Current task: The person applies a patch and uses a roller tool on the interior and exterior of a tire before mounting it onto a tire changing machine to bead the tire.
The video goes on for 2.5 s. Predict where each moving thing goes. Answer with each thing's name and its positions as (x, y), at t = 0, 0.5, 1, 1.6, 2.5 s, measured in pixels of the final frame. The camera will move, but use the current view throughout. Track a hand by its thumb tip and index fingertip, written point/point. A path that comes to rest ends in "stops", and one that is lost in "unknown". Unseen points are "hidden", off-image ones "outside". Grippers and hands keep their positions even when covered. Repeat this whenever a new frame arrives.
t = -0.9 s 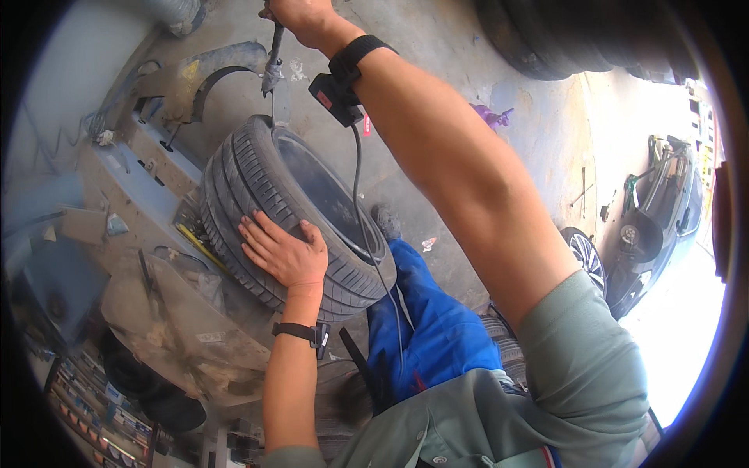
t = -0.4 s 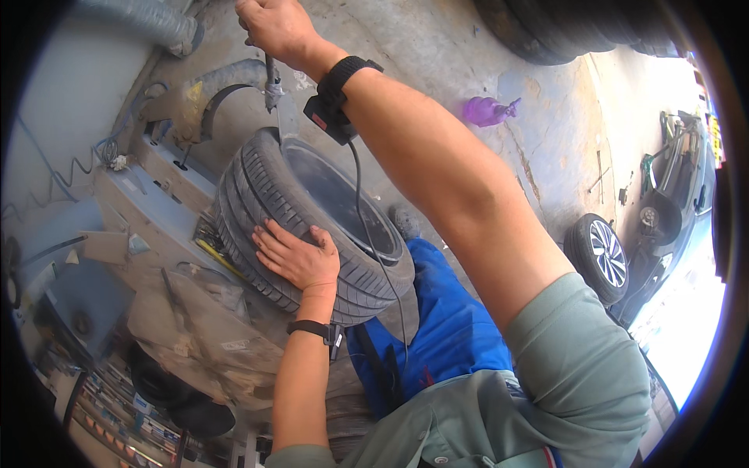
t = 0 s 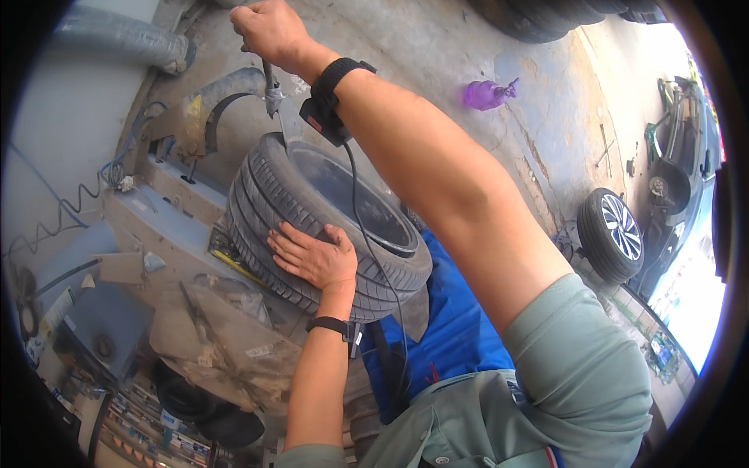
bead breaker arm with handle and blade: (274, 97) (272, 96) (275, 95) (286, 161) (276, 93)
left hand: (325, 225)/(279, 223) (324, 227)/(278, 224) (324, 229)/(279, 225) (319, 237)/(277, 231) (320, 246)/(282, 235)
right hand: (239, 16)/(242, 38) (234, 20)/(236, 40) (224, 27)/(226, 41) (227, 105)/(240, 121) (220, 21)/(240, 26)

